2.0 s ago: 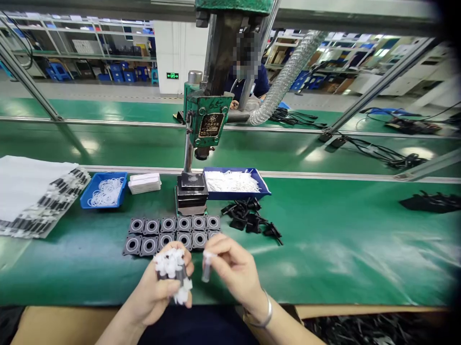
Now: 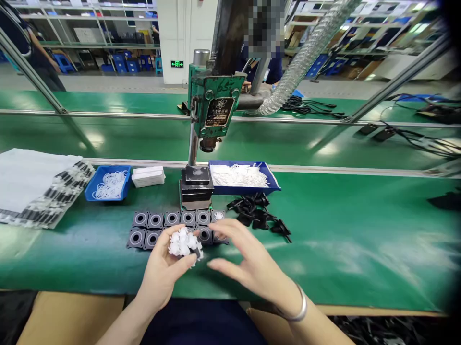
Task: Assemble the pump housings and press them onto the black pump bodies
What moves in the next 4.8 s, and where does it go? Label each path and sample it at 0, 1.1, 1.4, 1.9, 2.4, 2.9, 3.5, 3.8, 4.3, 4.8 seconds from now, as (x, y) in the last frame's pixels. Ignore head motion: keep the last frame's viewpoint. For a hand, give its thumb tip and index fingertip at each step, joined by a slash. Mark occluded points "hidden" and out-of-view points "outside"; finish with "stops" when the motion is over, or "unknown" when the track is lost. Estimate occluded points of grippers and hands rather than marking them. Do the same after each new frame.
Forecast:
bunch of white impeller rotors: (185, 244) (179, 243) (176, 247) (165, 242) (175, 243) (158, 239) (170, 246) (168, 254) (148, 242) (156, 247)
white impeller rotor: hidden hidden (196, 249) (210, 228) (206, 232) (202, 237) stops
white impeller rotor: hidden hidden hidden hidden hidden hidden hidden (176, 249) (187, 233) hidden
left hand: (195, 255)/(184, 228) (183, 248)/(174, 222) (190, 254)/(179, 226) (178, 245)/(166, 221) (182, 248)/(174, 222) (167, 242)/(158, 220) (178, 258)/(172, 236) (179, 266)/(172, 244) (155, 245)/(149, 229) (165, 251)/(160, 235)
right hand: (210, 261)/(206, 228) (187, 267)/(186, 230) (190, 256)/(191, 245) (212, 230)/(206, 226) (184, 271)/(182, 237) (193, 215)/(187, 213) (172, 252)/(170, 241) (174, 255)/(171, 251) (188, 238)/(180, 233) (163, 265)/(160, 238)

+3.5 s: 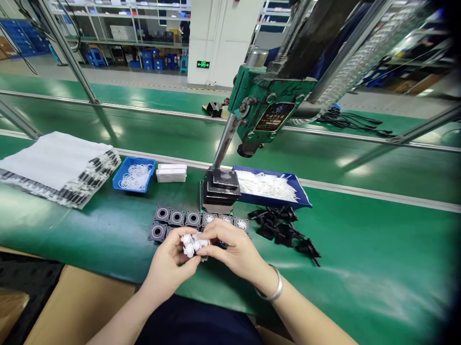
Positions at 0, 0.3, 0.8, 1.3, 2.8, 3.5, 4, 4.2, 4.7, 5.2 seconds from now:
bunch of white impeller rotors: (193, 245) (192, 253) (172, 238) (181, 244) (173, 238) (149, 237) (159, 243) (146, 238) (149, 242) (148, 243)
white impeller rotor: hidden (203, 250) (210, 235) hidden hidden hidden hidden hidden hidden hidden
white impeller rotor: hidden hidden hidden hidden hidden (190, 232) (185, 236) (182, 238) hidden hidden
white impeller rotor: hidden hidden hidden hidden hidden hidden (166, 242) (177, 213) (168, 220) (168, 220)
left hand: (201, 259)/(195, 236) (203, 268)/(195, 243) (180, 242)/(173, 225) (191, 250)/(184, 233) (171, 252)/(168, 227) (158, 243)/(151, 226) (168, 251)/(163, 231) (155, 246)/(150, 227) (154, 245)/(148, 227) (155, 251)/(149, 229)
right hand: (198, 253)/(196, 241) (201, 256)/(197, 251) (211, 240)/(204, 234) (187, 264)/(185, 236) (165, 253)/(167, 229) (190, 231)/(188, 227) (168, 246)/(165, 236) (177, 215)/(175, 212) (152, 269)/(150, 230) (161, 251)/(164, 238)

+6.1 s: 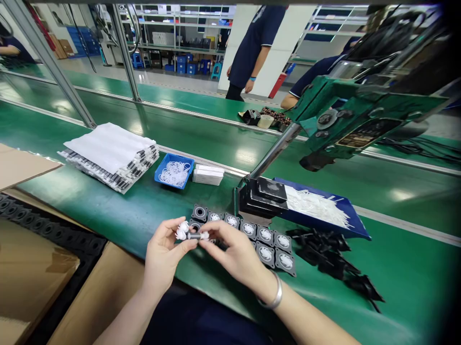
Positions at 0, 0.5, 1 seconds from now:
white impeller rotor: (200, 236) (198, 210) (196, 211)
left hand: (193, 238)/(182, 219) (179, 231)/(177, 214) (172, 227)/(167, 215)
right hand: (203, 239)/(201, 229) (199, 216)/(190, 205) (201, 220)/(197, 214)

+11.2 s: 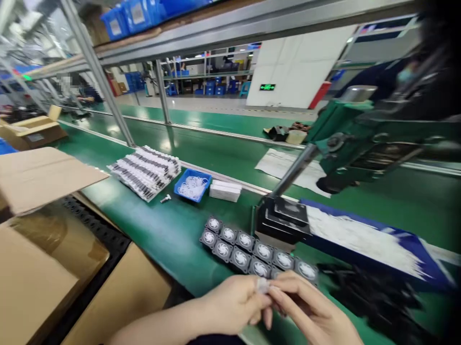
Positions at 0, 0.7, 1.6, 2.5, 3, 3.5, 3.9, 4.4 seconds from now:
bunch of thin white shafts: (262, 286) (218, 255) (215, 255) (215, 257) (221, 260) (233, 265) (231, 264) (239, 265)
left hand: (278, 299)/(271, 317) (227, 257)/(230, 276) (222, 258)/(227, 274) (227, 259)/(231, 272) (232, 263)/(236, 275) (244, 267)/(245, 288) (246, 269)/(245, 281) (252, 271)/(250, 289)
right hand: (273, 291)/(269, 298) (243, 252)/(251, 267) (213, 219)/(218, 212) (232, 223)/(229, 224) (236, 222)/(242, 215) (244, 261)/(257, 275) (256, 230)/(251, 233) (254, 259)/(254, 254)

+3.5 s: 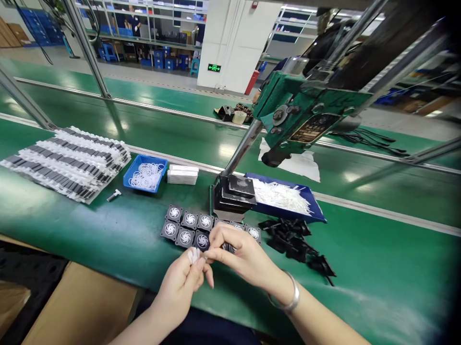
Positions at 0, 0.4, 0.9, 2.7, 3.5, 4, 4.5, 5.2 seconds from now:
bunch of thin white shafts: (194, 255) (192, 254) (201, 252) (228, 257) (233, 261) (236, 263) (223, 255) (230, 263)
left hand: (205, 255)/(207, 272) (206, 256)/(206, 263) (212, 256)/(211, 271) (242, 265)/(241, 273) (250, 265)/(246, 274) (247, 268)/(243, 285) (237, 260)/(236, 268) (246, 266)/(244, 282)
right hand: (205, 250)/(217, 258) (213, 213)/(208, 216) (213, 244)/(213, 238) unknown

